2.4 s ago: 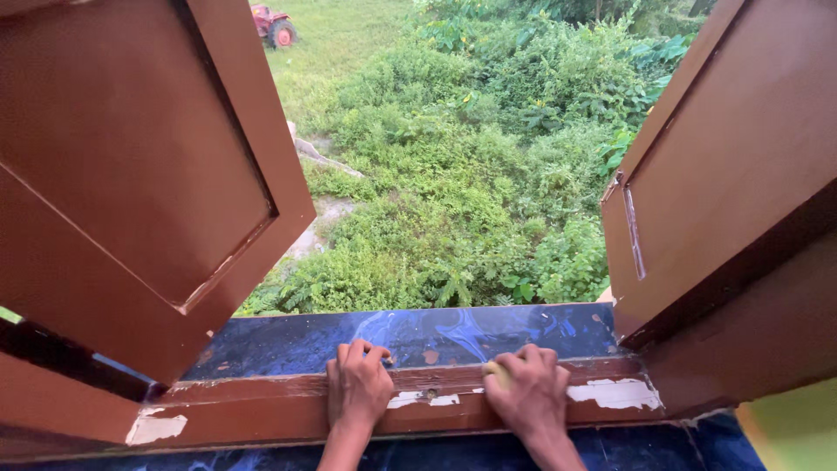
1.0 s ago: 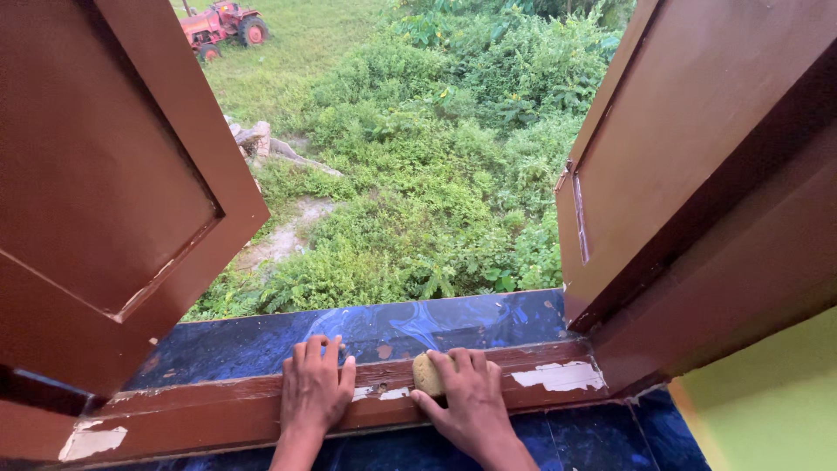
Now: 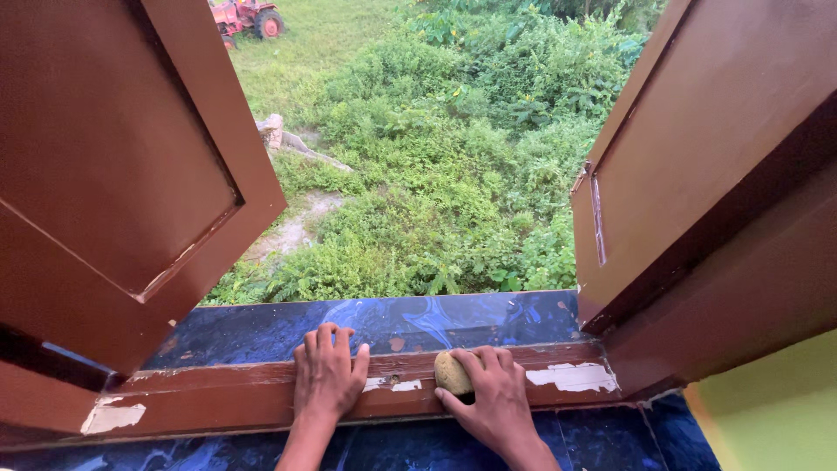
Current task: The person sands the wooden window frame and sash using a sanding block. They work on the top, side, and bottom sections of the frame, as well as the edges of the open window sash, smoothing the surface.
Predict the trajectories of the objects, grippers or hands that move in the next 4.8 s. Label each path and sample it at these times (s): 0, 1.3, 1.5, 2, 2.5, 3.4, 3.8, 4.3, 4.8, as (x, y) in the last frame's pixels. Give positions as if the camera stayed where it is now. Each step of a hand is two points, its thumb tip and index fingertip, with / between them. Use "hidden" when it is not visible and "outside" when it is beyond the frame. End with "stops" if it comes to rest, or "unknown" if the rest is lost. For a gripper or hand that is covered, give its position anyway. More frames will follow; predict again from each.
yellow sanding sponge: (452, 372) (453, 354) (417, 362) (561, 343) (409, 359) (407, 362) (368, 372) hidden hidden
left hand: (366, 348)/(349, 332) (361, 342)/(348, 341) (361, 343)/(348, 342) (358, 344)/(347, 344) (358, 341)/(346, 343) (335, 339)/(335, 334) (246, 366)/(249, 356) (226, 365)/(229, 354) (203, 364)/(207, 357)
right hand: (440, 393)/(454, 348) (434, 361)/(458, 340) (402, 371)/(420, 349) (552, 346)/(575, 346) (403, 373)/(417, 346) (401, 376)/(417, 357) (359, 386)/(372, 362) (214, 422)/(213, 386) (204, 413)/(204, 393)

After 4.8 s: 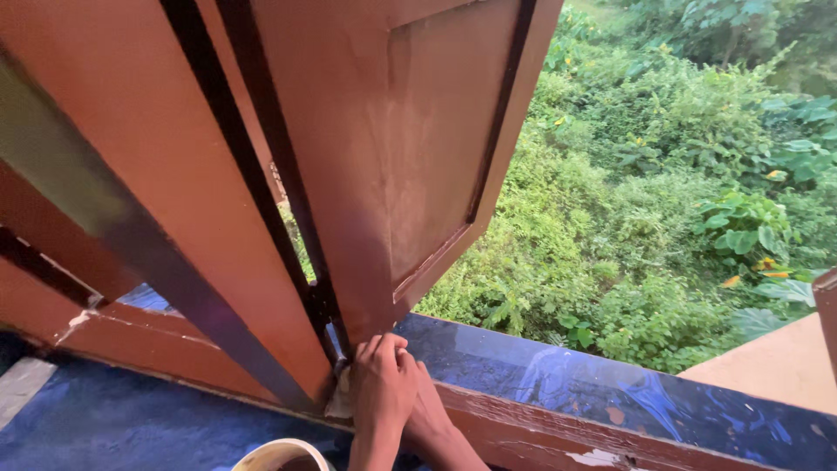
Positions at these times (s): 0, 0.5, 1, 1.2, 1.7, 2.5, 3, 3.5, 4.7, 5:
yellow sanding sponge: hidden hidden (561, 404) (538, 403) (596, 419) (633, 421) (568, 406) (557, 412) (699, 435) (577, 422)
left hand: (400, 351)/(400, 345) (399, 343)/(400, 338) (488, 324)/(478, 345) (495, 327)/(485, 348) (511, 327)/(501, 345) (582, 337)/(573, 357) (566, 313)/(559, 333) (483, 282)/(482, 300) (630, 320)/(619, 337) (595, 317)/(588, 334)
right hand: (374, 397)/(374, 376) (378, 411)/(375, 388) (551, 408)/(556, 388) (525, 407)/(537, 383) (594, 431)/(598, 401) (637, 440)/(636, 404) (559, 418)/(573, 396) (558, 429)/(560, 392) (688, 446)/(701, 416) (567, 443)/(581, 411)

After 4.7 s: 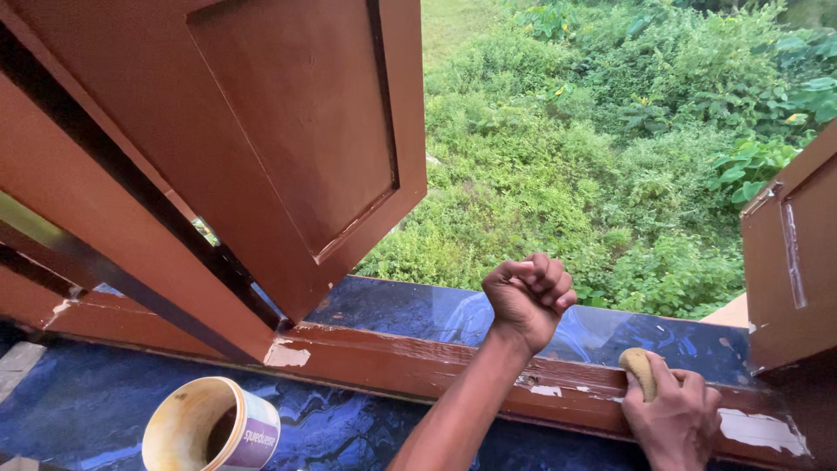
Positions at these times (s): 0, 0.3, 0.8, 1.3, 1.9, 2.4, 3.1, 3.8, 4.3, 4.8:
yellow sanding sponge: (638, 370) (521, 368) (581, 359) (465, 351) (691, 366) (640, 371) (425, 349) (532, 362) (712, 377) (717, 368)
left hand: (530, 265)/(526, 282) (501, 266)/(501, 283) (445, 290)/(451, 294) (452, 324)/(451, 319) (474, 329)/(469, 325) (452, 329)/(448, 327) (405, 324)/(406, 331) (476, 336)/(470, 327) (489, 322)/(483, 326) (492, 329)/(486, 327)
right hand: (629, 381)/(640, 353) (511, 387)/(525, 357) (565, 367)/(579, 343) (461, 371)/(466, 337) (679, 375)/(705, 351) (641, 390)/(651, 355) (416, 375)/(430, 339) (549, 386)/(534, 349) (742, 399)/(711, 362) (716, 388)/(726, 357)

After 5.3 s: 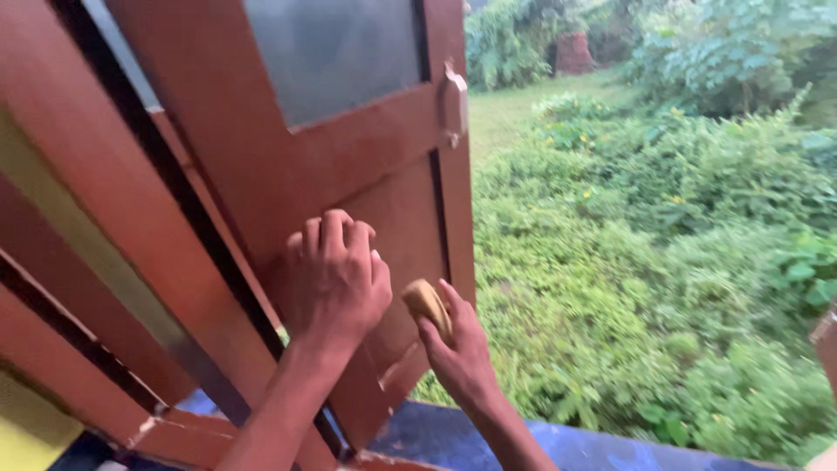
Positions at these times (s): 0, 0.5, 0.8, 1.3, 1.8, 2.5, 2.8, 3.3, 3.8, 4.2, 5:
yellow sanding sponge: (428, 307) (372, 133) (353, 73) (392, 18) outside outside outside outside outside outside outside
left hand: (369, 256)/(363, 240) (300, 69)/(277, 22) outside outside outside outside outside outside outside outside outside
right hand: (424, 320)/(445, 281) (376, 160)/(378, 108) (340, 94)/(376, 46) (379, 39)/outside outside outside outside outside outside outside outside

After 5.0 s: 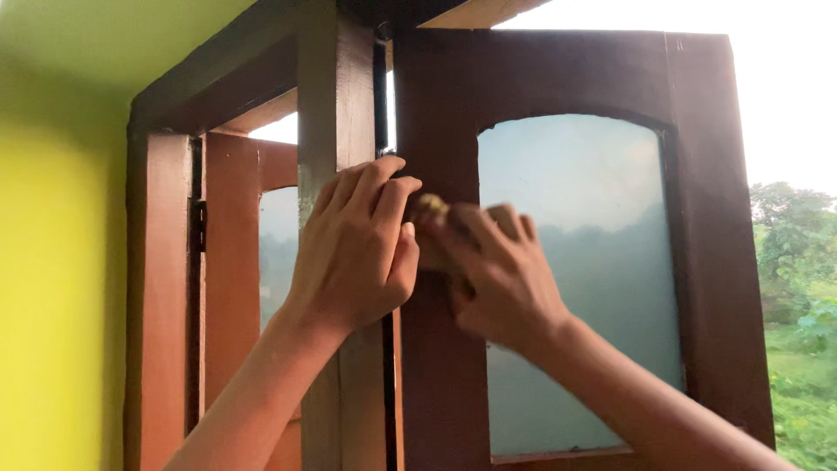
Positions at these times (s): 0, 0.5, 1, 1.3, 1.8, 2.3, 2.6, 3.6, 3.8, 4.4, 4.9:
yellow sanding sponge: (432, 229) (463, 297) (506, 379) outside outside outside outside outside outside (782, 252) (698, 177)
left hand: (399, 229)/(410, 184) (433, 310)/(456, 263) (486, 390)/(504, 342) (507, 470)/(517, 413) outside outside outside outside outside/(559, 454) (512, 348)/(507, 325) (464, 262)/(485, 209)
right hand: (467, 282)/(431, 245) (493, 327)/(463, 291) (541, 407)/(514, 365) outside outside outside outside outside outside (745, 272)/(805, 233) (668, 198)/(709, 153)

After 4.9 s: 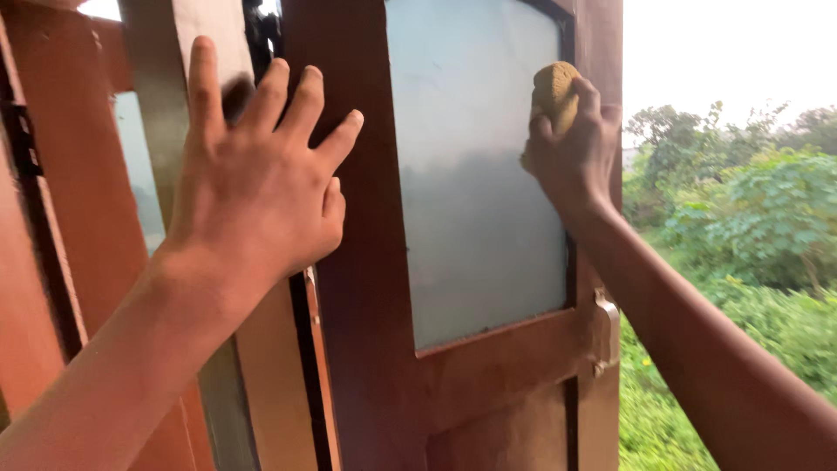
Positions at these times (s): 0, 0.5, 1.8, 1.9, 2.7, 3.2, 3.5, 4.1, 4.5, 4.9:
yellow sanding sponge: (555, 98) (362, 31) hidden hidden (241, 195) (278, 327) (288, 416) outside outside outside
left hand: (329, 174)/(351, 117) (205, 99)/outside outside outside (274, 294)/(228, 191) (304, 446)/(269, 346) outside/(281, 436) outside outside outside
right hand: (529, 117)/(566, 75) (360, 94)/(373, 25) unknown

